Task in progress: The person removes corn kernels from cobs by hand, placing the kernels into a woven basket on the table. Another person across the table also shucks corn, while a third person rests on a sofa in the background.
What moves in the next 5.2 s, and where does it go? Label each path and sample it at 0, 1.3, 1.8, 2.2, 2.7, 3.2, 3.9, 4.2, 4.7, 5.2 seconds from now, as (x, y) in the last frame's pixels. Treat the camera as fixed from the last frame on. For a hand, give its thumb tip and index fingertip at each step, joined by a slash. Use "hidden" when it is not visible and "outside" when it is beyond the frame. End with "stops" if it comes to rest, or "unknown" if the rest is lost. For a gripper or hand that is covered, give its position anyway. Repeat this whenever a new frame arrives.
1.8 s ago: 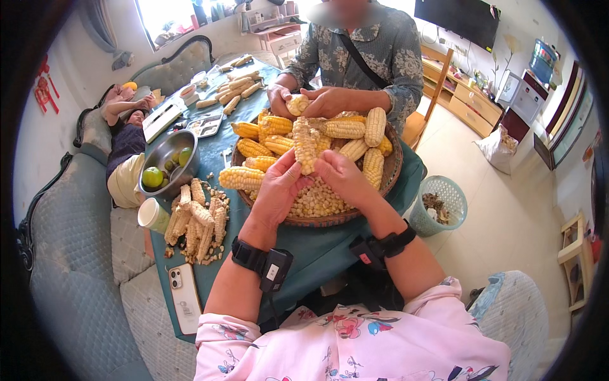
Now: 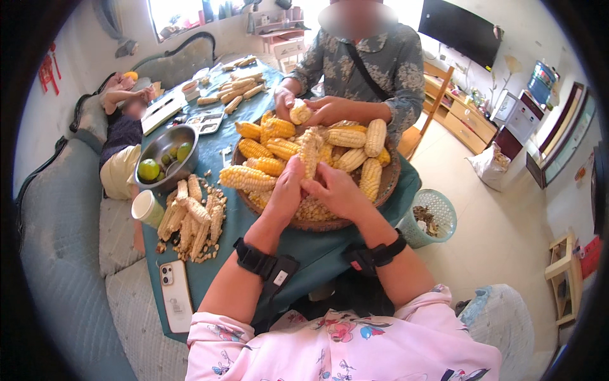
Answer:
right hand: (306, 179)/(315, 176) (316, 170)/(318, 177) (312, 175)/(320, 177) (311, 176)/(315, 174) (313, 173)/(315, 176) (312, 171)/(313, 176) (311, 174)/(318, 176) (314, 172)/(319, 174) (326, 162)/(328, 160) (313, 173)/(325, 167)

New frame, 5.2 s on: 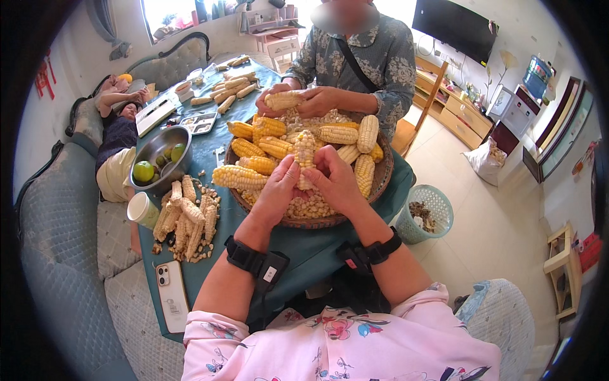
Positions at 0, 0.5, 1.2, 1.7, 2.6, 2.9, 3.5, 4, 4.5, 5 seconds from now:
right hand: (305, 170)/(318, 165) (311, 168)/(314, 164) (290, 160)/(289, 155) (241, 197)/(241, 186) (314, 160)/(312, 165) (315, 162)/(321, 163) (314, 163)/(310, 164) (307, 170)/(306, 166) (305, 177)/(314, 175) (312, 164)/(317, 170)

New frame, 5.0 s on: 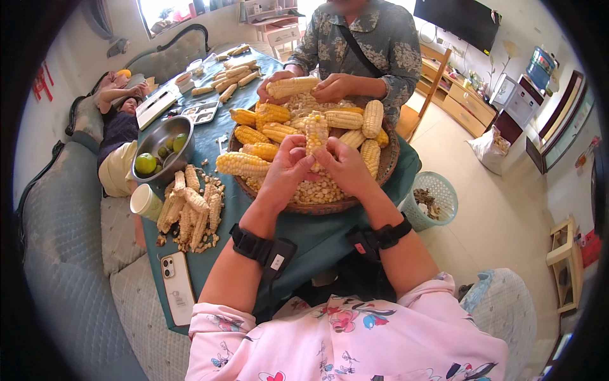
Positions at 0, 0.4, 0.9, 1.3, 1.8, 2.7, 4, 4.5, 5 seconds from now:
partly shelled corn cob: (316, 139) (308, 138) (301, 138) (302, 139) (307, 140) (311, 143) (312, 135) (319, 137) (312, 138)
left hand: (311, 152)/(309, 139) (301, 146)/(304, 136) (297, 142)/(306, 136) (298, 144)/(305, 138) (305, 146)/(305, 139) (307, 146)/(308, 138) (308, 149)/(306, 134) (309, 152)/(313, 137) (301, 147)/(311, 139)
right hand: (317, 149)/(322, 155) (318, 151)/(323, 153) (317, 150)/(324, 153) (315, 155)/(323, 155) (310, 161)/(320, 160) (321, 148)/(323, 156) (313, 159)/(322, 145) (317, 155)/(321, 156) (319, 151)/(317, 159)

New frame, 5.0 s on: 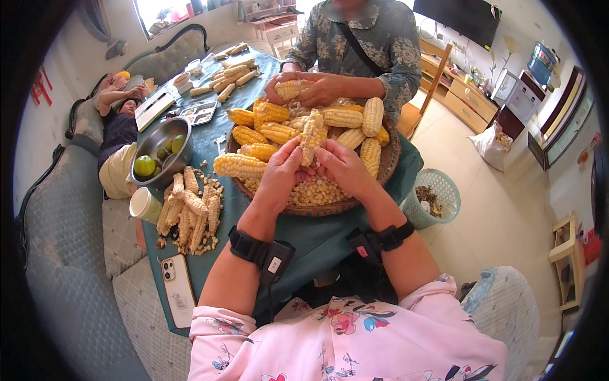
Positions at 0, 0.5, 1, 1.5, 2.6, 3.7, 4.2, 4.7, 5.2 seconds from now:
left hand: (300, 147)/(310, 139) (311, 153)/(323, 150) (307, 151)/(322, 153) (308, 150)/(322, 151) (309, 152)/(321, 152) (316, 154)/(322, 147) stops
right hand: (318, 151)/(317, 159) (326, 144)/(322, 155) (320, 149)/(321, 156) (322, 145)/(320, 154) (325, 142)/(321, 153) (319, 150)/(317, 154) (318, 151)/(319, 156) (324, 143)/(315, 150) (327, 142)/(320, 150)

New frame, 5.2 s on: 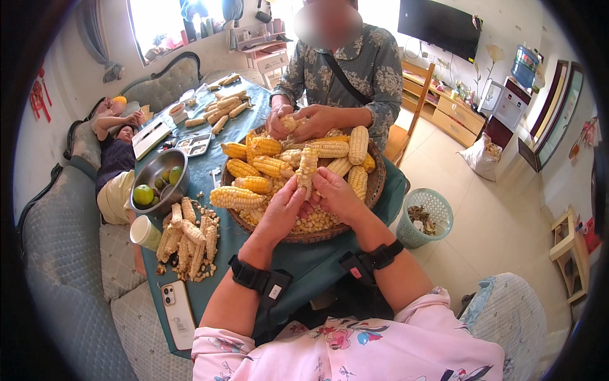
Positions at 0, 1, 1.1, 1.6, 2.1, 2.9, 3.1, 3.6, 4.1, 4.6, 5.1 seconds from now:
left hand: (305, 187)/(313, 179) (308, 189)/(309, 175) (307, 188)/(309, 176) (292, 179)/(299, 175) (280, 179)/(292, 191) (283, 180)/(295, 192) (290, 185)/(292, 188) (283, 181)/(295, 189) (282, 181)/(294, 189) (284, 184)/(293, 190) (283, 183)/(291, 193)
right hand: (314, 173)/(308, 181) (312, 176)/(309, 181) (308, 178)/(307, 182) (320, 170)/(316, 171) (326, 168)/(321, 173) (317, 171)/(316, 180) (320, 173)/(316, 179) (321, 174)/(317, 180) (319, 176)/(315, 178) (323, 168)/(316, 180) (320, 168)/(317, 178)

